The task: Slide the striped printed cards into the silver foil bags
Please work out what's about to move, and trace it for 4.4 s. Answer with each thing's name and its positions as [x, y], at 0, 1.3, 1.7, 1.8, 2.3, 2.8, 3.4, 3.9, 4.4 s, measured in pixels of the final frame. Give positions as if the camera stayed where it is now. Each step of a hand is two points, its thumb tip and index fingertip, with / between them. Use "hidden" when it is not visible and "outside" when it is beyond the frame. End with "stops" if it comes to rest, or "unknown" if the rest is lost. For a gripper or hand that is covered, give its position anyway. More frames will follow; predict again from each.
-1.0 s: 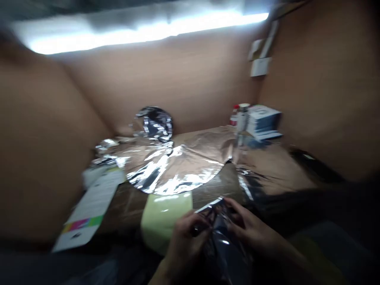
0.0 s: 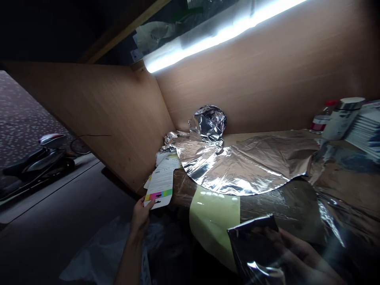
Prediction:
silver foil balloon: [260, 252] outside outside outside [259, 247] [246, 234] hidden hidden hidden
white card sleeve with colored stripe: [160, 186] [256, 203] [241, 212] [245, 208] [230, 191] [240, 192] [267, 193] [264, 190] [261, 190]
left hand: [159, 196]/[152, 196] [253, 243]/[246, 220] [219, 215]/[239, 206] [223, 209]/[243, 199] [213, 189]/[237, 179] [221, 186]/[248, 184] [261, 203]/[261, 188] [257, 219]/[258, 218] [257, 209]/[248, 217]
right hand: [274, 236]/[260, 227] [297, 248]/[300, 245] [285, 250]/[290, 249] [283, 240]/[293, 245] [273, 262]/[262, 223] [261, 241]/[247, 225] [254, 244]/[252, 221] [277, 222]/[277, 221] [274, 216]/[275, 215]

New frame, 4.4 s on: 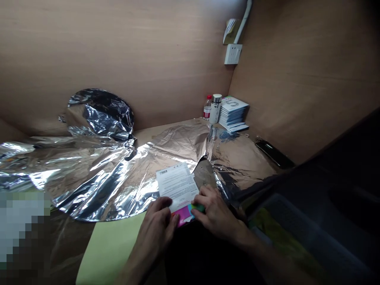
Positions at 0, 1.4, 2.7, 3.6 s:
white card sleeve with colored stripe: [178, 192] [182, 194] [184, 183] [180, 182]
left hand: [178, 213]/[172, 227] [178, 216]/[177, 227] [136, 239]/[134, 211] [136, 236]/[133, 209]
right hand: [193, 209]/[193, 208] [195, 212]/[193, 207] [144, 227]/[143, 229] [191, 183]/[193, 185]

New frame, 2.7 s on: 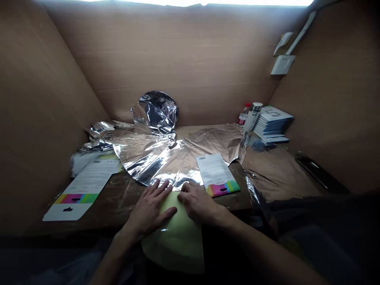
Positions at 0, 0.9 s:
right hand: [182, 200]/[180, 202] [226, 176]/[227, 178]

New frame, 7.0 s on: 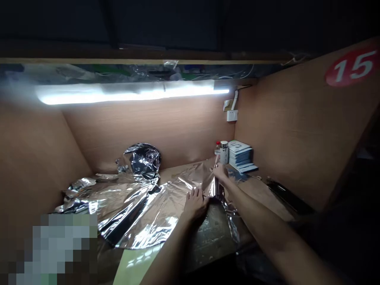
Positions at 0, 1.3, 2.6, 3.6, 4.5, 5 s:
silver foil balloon: [163, 210] [147, 203] [189, 227] [232, 219] [238, 239] [248, 228]
left hand: [208, 196]/[202, 188] [105, 212]/[103, 211] [161, 180]/[155, 186] [219, 235]/[220, 216] [240, 259]/[241, 245] unknown
right hand: [208, 164]/[208, 164] [140, 157]/[142, 157] [231, 191]/[232, 186] [258, 192]/[255, 183] [250, 235]/[241, 217] [245, 239]/[243, 235]

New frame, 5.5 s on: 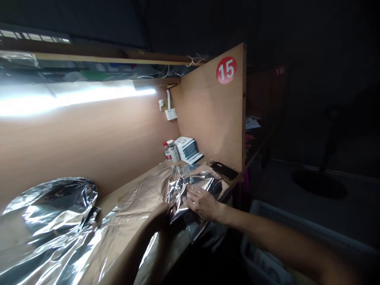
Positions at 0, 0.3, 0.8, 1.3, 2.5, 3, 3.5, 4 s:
silver foil balloon: [190, 196] [194, 202] [197, 200] [197, 197] outside outside outside outside
right hand: [193, 210]/[185, 202] [199, 223]/[190, 217] [206, 182]/[211, 187] [205, 177]/[206, 175] [190, 270]/[182, 263] unknown

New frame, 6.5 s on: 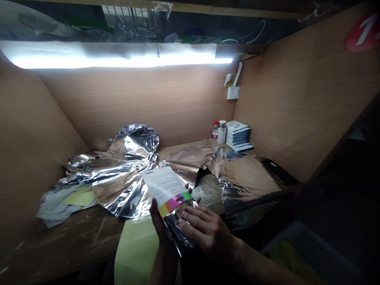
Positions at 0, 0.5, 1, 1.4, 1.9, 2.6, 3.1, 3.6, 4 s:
white card sleeve with colored stripe: [167, 191] [173, 191] [186, 199] [193, 204] [191, 203] [190, 195] [189, 193] [186, 197] [187, 196]
right hand: [189, 231]/[178, 220] [185, 224]/[178, 217] [179, 243]/[182, 213] [190, 246]/[187, 223] [207, 223]/[199, 214] [200, 206]/[202, 204] [193, 232]/[190, 211] [202, 208]/[197, 202] [155, 221]/[149, 227]

